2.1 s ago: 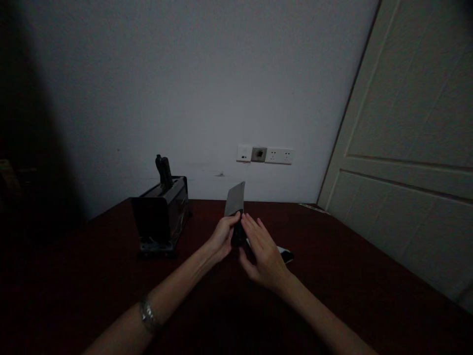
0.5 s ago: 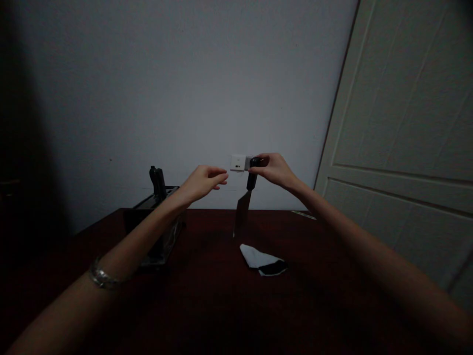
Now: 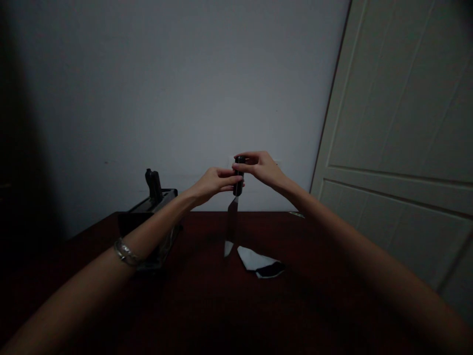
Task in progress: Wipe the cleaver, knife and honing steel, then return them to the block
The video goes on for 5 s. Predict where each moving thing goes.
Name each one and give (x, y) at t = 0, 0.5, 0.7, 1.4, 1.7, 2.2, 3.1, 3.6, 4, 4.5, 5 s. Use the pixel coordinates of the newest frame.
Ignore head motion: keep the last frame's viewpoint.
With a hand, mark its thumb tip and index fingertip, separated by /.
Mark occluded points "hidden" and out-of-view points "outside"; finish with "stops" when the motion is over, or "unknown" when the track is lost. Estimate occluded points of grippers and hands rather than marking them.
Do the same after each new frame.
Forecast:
black-handled cleaver with hole in blade: (234, 209) (234, 210) (225, 205) (112, 142) (80, 144) (82, 154) (108, 163) (115, 165) (118, 169) stops
left hand: (240, 181)/(244, 179) (242, 180)/(244, 179) (234, 171)/(237, 170) (110, 85)/(124, 98) (81, 93)/(90, 102) (83, 110)/(87, 115) (112, 127)/(115, 130) (119, 132)/(123, 135) (123, 136)/(127, 139) (125, 138)/(128, 141) (125, 139)/(130, 142)
right hand: (234, 166)/(233, 163) (232, 167)/(230, 160) (233, 164)/(232, 152) (194, 243)/(194, 240) (198, 248)/(196, 249) stops

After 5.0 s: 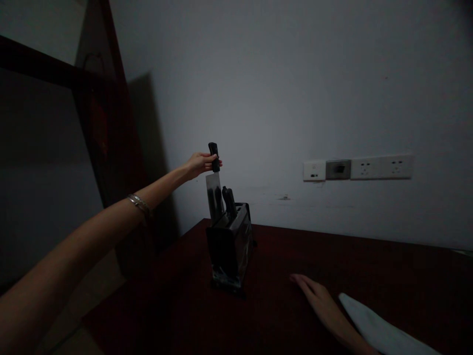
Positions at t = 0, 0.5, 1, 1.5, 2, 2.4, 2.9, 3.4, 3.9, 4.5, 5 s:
black-handled cleaver with hole in blade: (214, 184) (214, 185) (215, 187) (215, 190) (215, 193) (216, 196) stops
left hand: (217, 157)/(219, 158) (217, 158)/(220, 160) (217, 161)/(220, 163) (217, 164)/(220, 167) (218, 168)/(220, 170) (218, 171)/(221, 172) (218, 173)/(221, 175) (218, 175)/(220, 176) stops

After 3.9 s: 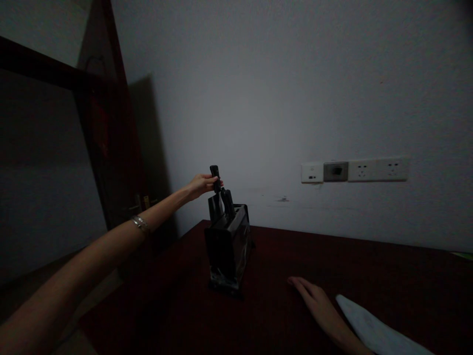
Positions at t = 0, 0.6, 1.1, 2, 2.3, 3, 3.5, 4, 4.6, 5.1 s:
black-handled cleaver with hole in blade: (216, 200) (215, 201) (216, 202) (217, 205) stops
left hand: (218, 179)/(220, 180) (218, 180)/(220, 181) (217, 181)/(220, 182) (218, 186)/(221, 187) (219, 189)/(222, 189) (221, 197)/(224, 196) (221, 203)/(224, 201) (222, 205)/(225, 204) (222, 205)/(224, 203) (207, 194)/(213, 190)

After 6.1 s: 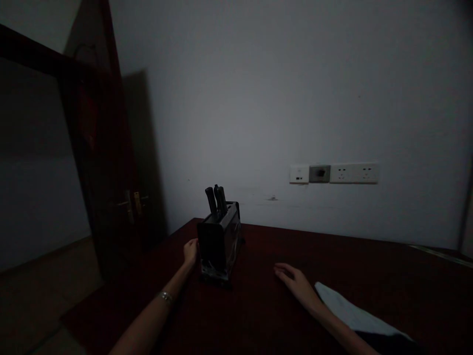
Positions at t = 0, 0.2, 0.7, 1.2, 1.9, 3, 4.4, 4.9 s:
broad knife with riveted black handle: (222, 200) (222, 200) (222, 200) (222, 200) (222, 200) (222, 199) hidden (278, 162)
right hand: (277, 269)/(273, 266) (268, 245)/(267, 240) (222, 202)/(231, 192) (217, 206)/(221, 198) (217, 205)/(219, 200) (216, 189)/(220, 188) unknown

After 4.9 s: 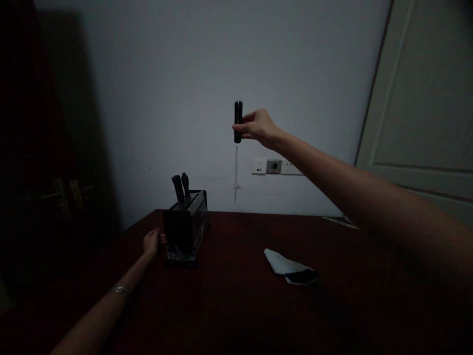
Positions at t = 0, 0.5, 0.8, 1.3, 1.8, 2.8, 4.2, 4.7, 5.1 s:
broad knife with riveted black handle: (236, 155) (275, 184) (281, 200) (287, 216) (285, 222) (281, 221) (282, 227) (287, 223) (293, 223)
right hand: (232, 128)/(236, 125) (272, 171)/(266, 160) (282, 201)/(274, 185) (290, 239)/(280, 226) (288, 246)/(278, 235) (304, 236)/(297, 226) (282, 228)/(279, 243) (290, 221)/(285, 235) (306, 226)/(307, 235)

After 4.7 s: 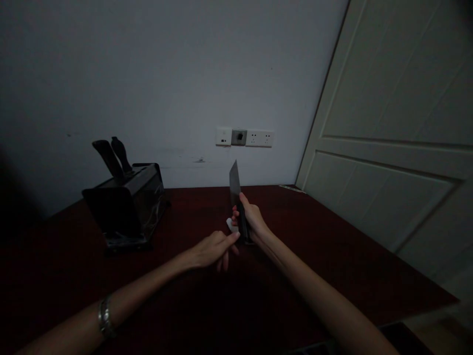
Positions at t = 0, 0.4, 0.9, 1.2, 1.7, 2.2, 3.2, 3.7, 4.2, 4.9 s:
broad knife with riveted black handle: (237, 195) (243, 195) (245, 202) (240, 206) (240, 210) (242, 209) (244, 213) (243, 210) (244, 209) (246, 212)
white cloth with black patch: (233, 226) (233, 226) (215, 178) (209, 163) (240, 183) (242, 185) (247, 183) (242, 180) (241, 180) (252, 189)
left hand: (238, 233)/(239, 261) (244, 246)/(248, 229) (232, 216)/(236, 212) (208, 173)/(209, 170) (235, 190)/(238, 198) (239, 198)/(238, 186) (244, 205)/(244, 184) (243, 200)/(243, 181) (243, 199)/(241, 181) (252, 213)/(255, 192)
right hand: (240, 193)/(235, 208) (256, 197)/(254, 206) (258, 206)/(260, 218) (254, 209)/(254, 223) (252, 214)/(252, 225) (253, 213)/(253, 225) (253, 212)/(254, 227) (254, 212)/(255, 228) (254, 212)/(256, 227) (253, 216)/(256, 227)

